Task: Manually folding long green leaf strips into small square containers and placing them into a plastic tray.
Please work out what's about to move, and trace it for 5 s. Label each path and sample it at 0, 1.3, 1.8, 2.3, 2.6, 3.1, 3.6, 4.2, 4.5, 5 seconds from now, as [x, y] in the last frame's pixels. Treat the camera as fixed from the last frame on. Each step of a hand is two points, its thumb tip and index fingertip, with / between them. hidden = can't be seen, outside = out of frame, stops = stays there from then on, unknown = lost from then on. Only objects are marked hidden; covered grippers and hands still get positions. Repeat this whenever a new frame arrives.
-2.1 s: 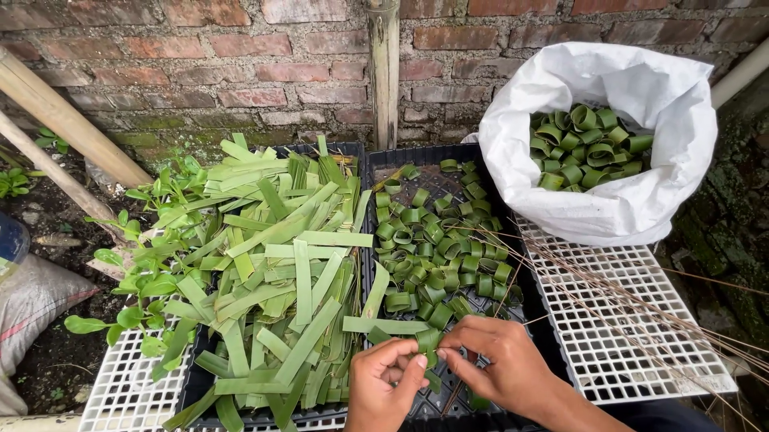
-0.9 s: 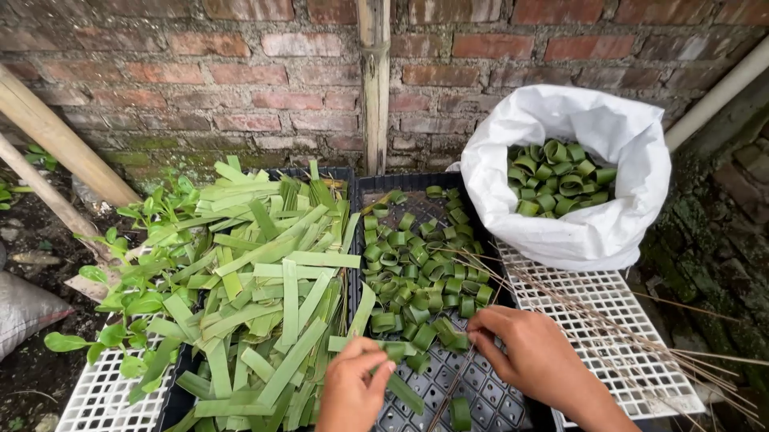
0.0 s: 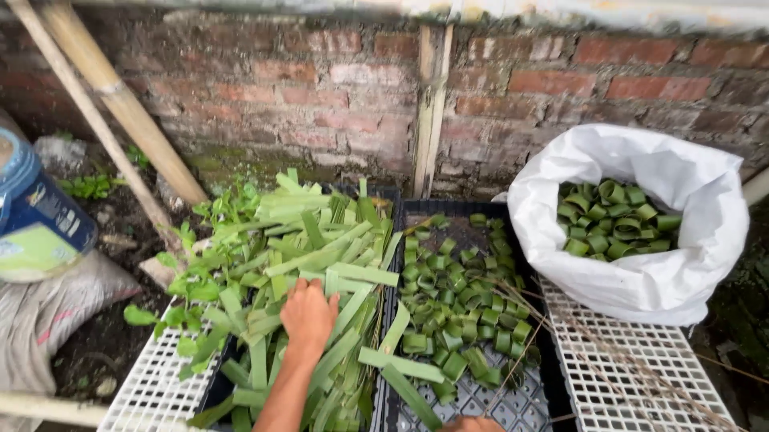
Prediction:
green leaf strip: [332, 286] [441, 367] [452, 377] [462, 388] [458, 387] [454, 377] [450, 374] [454, 367] [458, 364] [407, 346]
thin wooden stick: hidden [543, 406] [546, 403] [556, 403] [557, 401] [554, 400] [555, 403] [559, 402] [553, 402] [515, 420]
left hand: [338, 296]/[324, 287] [435, 353]/[446, 344] [430, 366]/[454, 357] [432, 375]/[460, 373] [441, 374]/[454, 359] [447, 375]/[453, 380] [445, 375]/[449, 378] [448, 376]/[451, 382] [462, 387]/[464, 371] [412, 363]/[418, 350]
right hand: outside [449, 385]/[458, 402] [449, 386]/[466, 409] [469, 387]/[455, 400] [460, 387]/[459, 405] [459, 385]/[457, 403] [455, 387]/[449, 389] [455, 391]/[453, 381] [458, 385]/[456, 387] outside

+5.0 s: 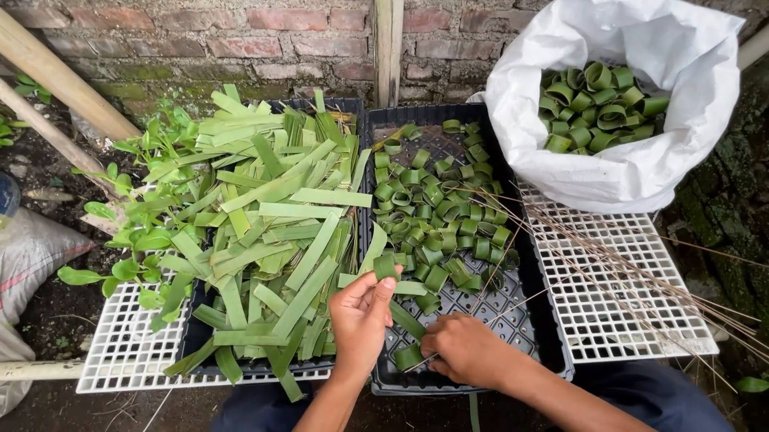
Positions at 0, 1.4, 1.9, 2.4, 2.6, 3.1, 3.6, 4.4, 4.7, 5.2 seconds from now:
green leaf strip: [384, 266] [429, 300] [431, 298] [441, 301] [441, 298] [439, 302] [439, 308] stops
thin wooden stick: [495, 318] [443, 311] [445, 309] [481, 300] [495, 297] [534, 287] [532, 285] [474, 308] [453, 316] [454, 315]
left hand: [392, 282]/[398, 268] [435, 313]/[441, 312] [435, 310]/[440, 314] [445, 320]/[445, 305] [441, 319]/[440, 301] [433, 316]/[437, 318] [437, 318]/[446, 323] [445, 325]/[449, 324] [438, 318]/[440, 324] [437, 318]/[443, 323]
right hand: [431, 368]/[429, 356] [448, 316]/[446, 313] [446, 313]/[448, 308] [443, 315]/[446, 315] [445, 310]/[451, 317] [440, 315]/[445, 317] [441, 320]/[444, 320] [447, 326]/[443, 321] [453, 318]/[454, 316] [453, 322]/[454, 314]

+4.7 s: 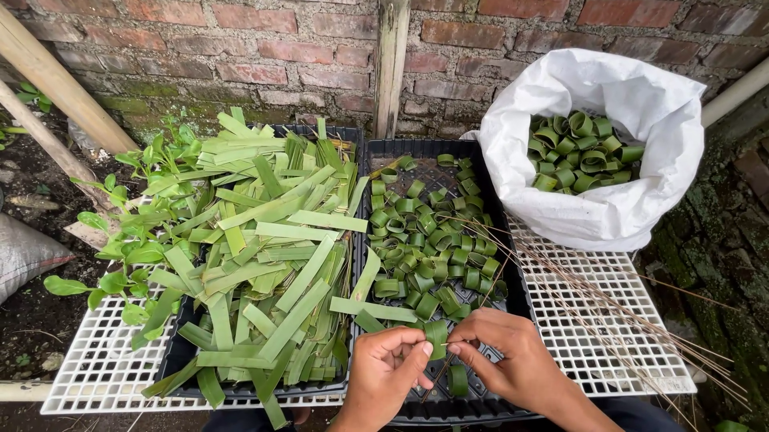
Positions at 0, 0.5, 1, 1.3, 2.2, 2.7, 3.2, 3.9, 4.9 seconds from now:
green leaf strip: [436, 337] [437, 337] [434, 331] [430, 329] [435, 333] [416, 339] hidden hidden hidden
green leaf strip: [306, 271] [306, 271] [306, 271] [306, 271] [306, 271] [306, 271] [306, 271] [325, 257] [406, 318]
thin wooden stick: [447, 344] [448, 344] [445, 341] [441, 341] [465, 328] [478, 321] [446, 340] [506, 345] [515, 347]
left hand: [431, 347]/[434, 353] [431, 347]/[436, 352] [432, 345]/[430, 346] [436, 346]/[433, 348] [436, 348]/[427, 359] [418, 355]/[422, 351] [440, 340]/[444, 331] [321, 269]/[320, 274] [397, 307]/[404, 300]
right hand: [447, 347]/[449, 345] [447, 351]/[448, 343] [446, 346]/[446, 340] [443, 339]/[447, 336] [445, 346]/[444, 349] [468, 328]/[462, 324] [448, 350]/[454, 356] [387, 394]/[378, 351] [415, 342]/[414, 348]

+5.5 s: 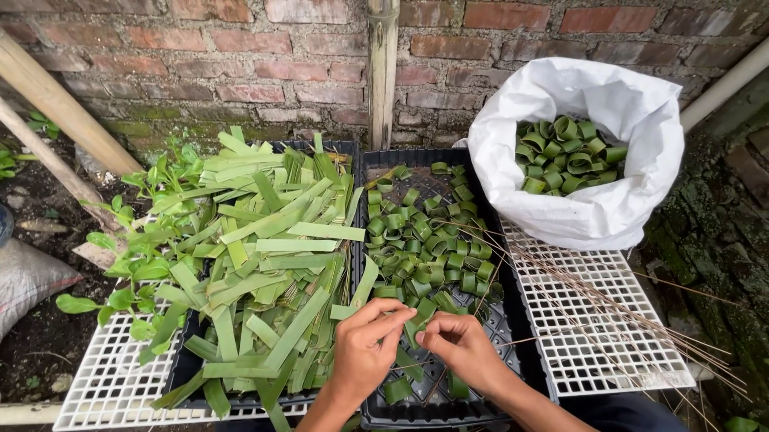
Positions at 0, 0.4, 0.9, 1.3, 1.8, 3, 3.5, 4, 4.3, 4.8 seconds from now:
green leaf strip: [416, 326] [426, 338] [427, 321] [427, 318] [423, 307] [365, 294] [407, 311] [413, 314] [416, 312] [421, 312]
thin wooden stick: [512, 343] [523, 342] [527, 341] [525, 341] [525, 338] [509, 332] [422, 324] stops
left hand: [403, 319]/[415, 309] [407, 325]/[421, 322] [410, 326]/[415, 322] [423, 329]/[428, 328] [423, 326]/[425, 327] [374, 303]/[382, 300] [411, 327]/[414, 345] [414, 331]/[417, 322] stops
right hand: [415, 335]/[422, 350] [430, 335]/[420, 351] [431, 329]/[435, 349] [429, 333]/[428, 346] [431, 327]/[430, 330] [392, 377]/[391, 377] [428, 330]/[426, 324] [431, 335]/[430, 338] stops

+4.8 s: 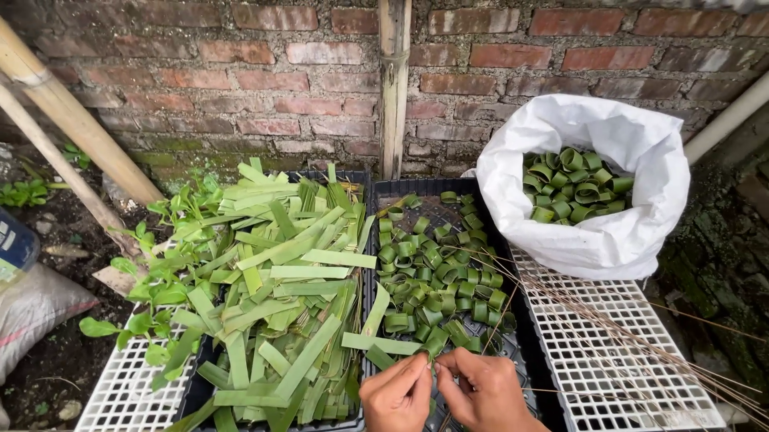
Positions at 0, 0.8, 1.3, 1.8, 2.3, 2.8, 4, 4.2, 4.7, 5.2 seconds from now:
green leaf strip: [434, 343] [430, 347] [436, 347] [438, 363] [438, 366] [436, 356] [434, 353] [432, 353] [435, 346] [435, 344]
left hand: [427, 362]/[428, 351] [428, 358]/[430, 374] [432, 366]/[437, 363] [433, 373]/[434, 388] [437, 373]/[443, 382] [430, 365]/[432, 375] [437, 367]/[430, 378] [437, 365]/[427, 379] [436, 369]/[437, 372] [438, 364]/[436, 369]
right hand: [439, 367]/[440, 373] [440, 363]/[442, 357] [440, 365]/[442, 367] [440, 376]/[447, 381] [441, 381]/[440, 379] [446, 367]/[447, 367] stops

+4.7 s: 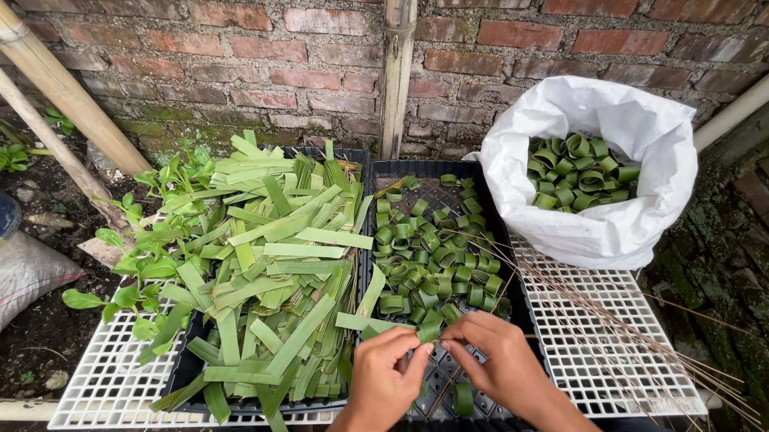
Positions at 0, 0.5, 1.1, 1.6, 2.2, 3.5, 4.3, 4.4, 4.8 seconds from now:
green leaf strip: [430, 328] [430, 325] [431, 326] [425, 336] [437, 336] [435, 342] hidden hidden hidden
left hand: [431, 350]/[431, 353] [432, 345]/[430, 350] [430, 342]/[423, 356] [428, 344]/[413, 368] [435, 348]/[441, 357] [428, 340]/[435, 344] [296, 289]/[302, 272] [279, 301]/[282, 289] [300, 319]/[296, 298]
right hand: [441, 348]/[441, 344] [444, 347]/[443, 344] [447, 340]/[454, 345] [450, 342]/[452, 347] [437, 361]/[443, 323] [443, 344]/[440, 344] [476, 329]/[455, 295] [453, 346]/[420, 314] [397, 385]/[387, 356]

